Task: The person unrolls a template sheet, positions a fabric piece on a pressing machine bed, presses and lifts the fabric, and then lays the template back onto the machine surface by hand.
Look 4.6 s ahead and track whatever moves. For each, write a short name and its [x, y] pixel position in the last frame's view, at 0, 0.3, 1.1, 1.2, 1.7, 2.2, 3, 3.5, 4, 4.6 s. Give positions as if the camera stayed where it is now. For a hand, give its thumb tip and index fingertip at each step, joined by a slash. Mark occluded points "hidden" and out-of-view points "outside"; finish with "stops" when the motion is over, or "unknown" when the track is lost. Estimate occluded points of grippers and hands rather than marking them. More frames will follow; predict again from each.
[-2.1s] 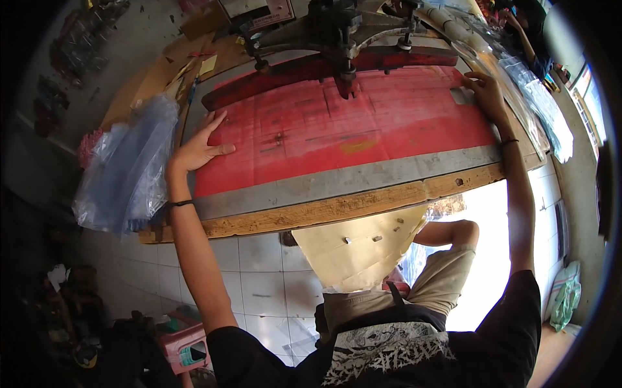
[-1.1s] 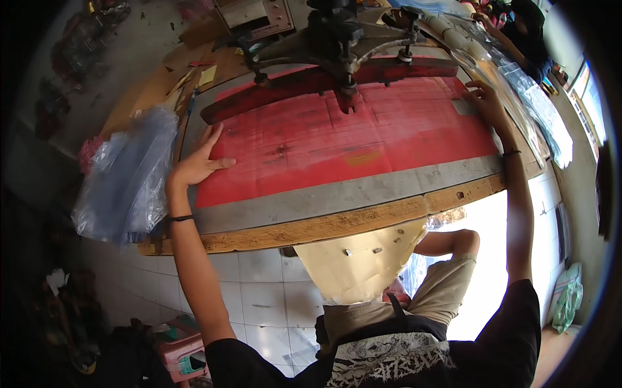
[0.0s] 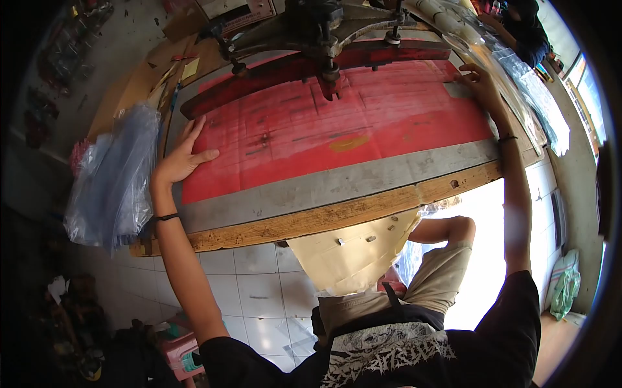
right hand: [456, 75]/[459, 69] [457, 76]/[458, 69] [456, 75]/[457, 68] [456, 75]/[457, 67] [456, 76]/[459, 69] [469, 74]/[471, 66] [443, 85]/[451, 65] [448, 85]/[449, 56] [426, 80]/[426, 58] [435, 64]/[428, 52]

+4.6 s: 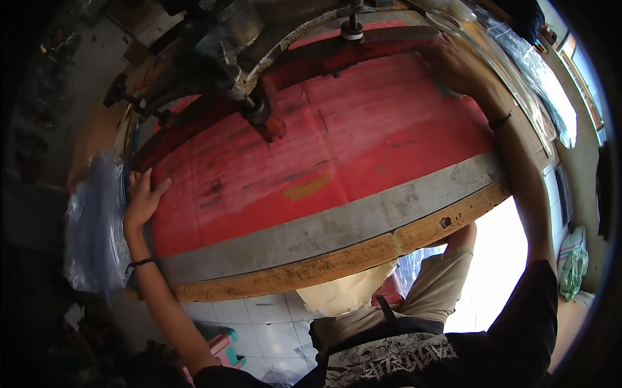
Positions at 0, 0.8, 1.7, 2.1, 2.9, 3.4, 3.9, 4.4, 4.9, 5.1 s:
left hand: [167, 181]/[154, 161] [156, 166]/[146, 152] [144, 173]/[142, 158] [150, 166]/[136, 153] [154, 165]/[144, 153] [159, 166]/[145, 151] [158, 166]/[141, 151] [155, 164]/[140, 154] [149, 165]/[130, 151] [154, 164]/[136, 149]
right hand: [419, 52]/[409, 38] [440, 27]/[431, 11] [448, 24]/[444, 12] [441, 29]/[440, 28] [453, 19]/[450, 21] [440, 30]/[442, 29] [442, 27]/[446, 21] [446, 29]/[448, 20] [450, 16]/[454, 15] [449, 21]/[454, 19]

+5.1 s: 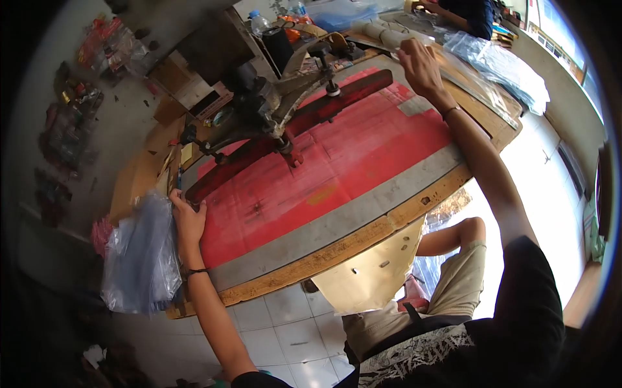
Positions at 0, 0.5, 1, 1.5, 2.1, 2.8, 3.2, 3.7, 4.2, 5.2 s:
large cream-yellow template sheet with small metal blocks: [367, 272] [367, 272] [367, 272] [367, 272] [367, 272] [367, 272] [367, 272] [368, 267] [363, 274] [402, 262]
left hand: [202, 200]/[185, 188] [203, 200]/[192, 188] [202, 201]/[181, 190] [204, 201]/[182, 192] [202, 202]/[189, 194] [201, 205]/[192, 200] [231, 261]/[219, 250] [342, 294]/[343, 289] [359, 316]/[360, 304] [368, 315]/[360, 299]
right hand: [398, 58]/[402, 55] [401, 65]/[402, 62] [404, 53]/[406, 47] [399, 67]/[400, 60] [400, 59]/[401, 58] [395, 67]/[399, 62] [395, 80]/[398, 75] [398, 84]/[400, 75] [501, 136]/[497, 128] [442, 273]/[440, 257]

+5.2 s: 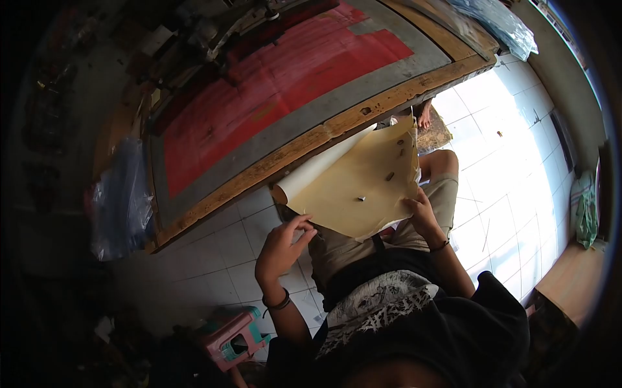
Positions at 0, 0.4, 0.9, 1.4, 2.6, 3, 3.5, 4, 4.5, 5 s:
large cream-yellow template sheet with small metal blocks: [358, 182] [392, 179] [431, 180] [490, 186] [423, 78] [429, 78] [423, 82] [418, 101] [410, 96] [391, 109]
left hand: [318, 234]/[312, 217] [343, 176]/[336, 150] [385, 176]/[387, 139] [442, 194]/[465, 143] [333, 186]/[293, 164] [328, 182]/[292, 167] [301, 190]/[276, 175] [250, 199]/[266, 187] [233, 202]/[240, 190] [234, 211]/[235, 198]
right hand: [405, 200]/[404, 183] [439, 206]/[441, 189] [484, 208]/[484, 194] [527, 219]/[531, 206] [548, 184]/[554, 163] [541, 181]/[545, 164] [545, 184]/[549, 170] [547, 188]/[551, 174] [540, 183]/[543, 170] [529, 187]/[529, 179]

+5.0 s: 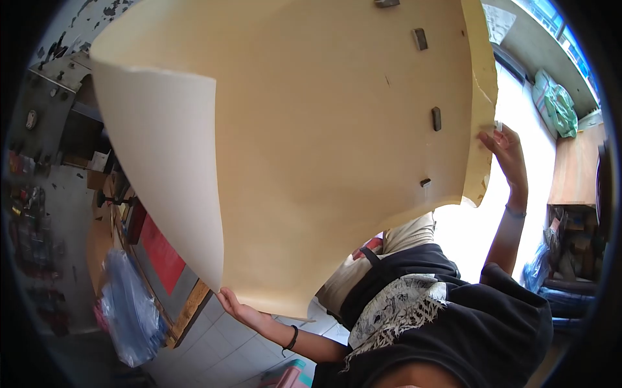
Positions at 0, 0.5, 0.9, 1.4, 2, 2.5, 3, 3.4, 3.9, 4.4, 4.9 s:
large cream-yellow template sheet with small metal blocks: [306, 145] [338, 170] [340, 169] [332, 176] [343, 183] [315, 176] [265, 200] [256, 217] [265, 206] [266, 210] [258, 224]
left hand: [220, 289]/[218, 277] [236, 287]/[232, 275] [226, 285]/[239, 277] [226, 290]/[232, 281] [228, 287]/[232, 280] [276, 296]/[271, 292] [263, 309]/[263, 298] [248, 323]/[258, 311] [229, 323]/[206, 319] [222, 262]/[202, 243] [199, 266]/[181, 252]
right hand: [481, 135]/[478, 126] [467, 139]/[463, 130] [463, 141]/[457, 133] [451, 130]/[454, 113] [350, 164]/[344, 117] [155, 109]/[172, 97] [92, 206]/[102, 162] [115, 231]/[102, 177] [188, 248]/[161, 237] [215, 202]/[194, 188] [231, 164]/[211, 137]

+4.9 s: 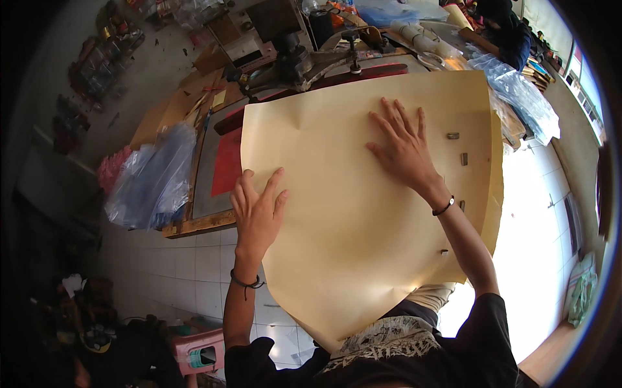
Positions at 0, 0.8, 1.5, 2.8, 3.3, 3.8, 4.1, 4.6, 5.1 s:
large cream-yellow template sheet with small metal blocks: [362, 199] [369, 196] [380, 180] [354, 186] [370, 159] [392, 176] [341, 210] [282, 262] [342, 175]
left hand: [282, 193]/[277, 170] [238, 193]/[239, 173] [219, 207]/[208, 190] [223, 223]/[207, 210] [172, 225]/[180, 203] [212, 186]/[202, 179] [263, 216]/[233, 214] [299, 226]/[274, 204] [319, 220]/[296, 187]
right hand: [375, 143]/[377, 113] [495, 174]/[499, 160] [491, 166]/[484, 164] [474, 176]/[472, 170] [502, 187]/[501, 177] [486, 195]/[484, 185] [399, 281]/[400, 249] [358, 309]/[338, 290] [442, 164]/[440, 168]

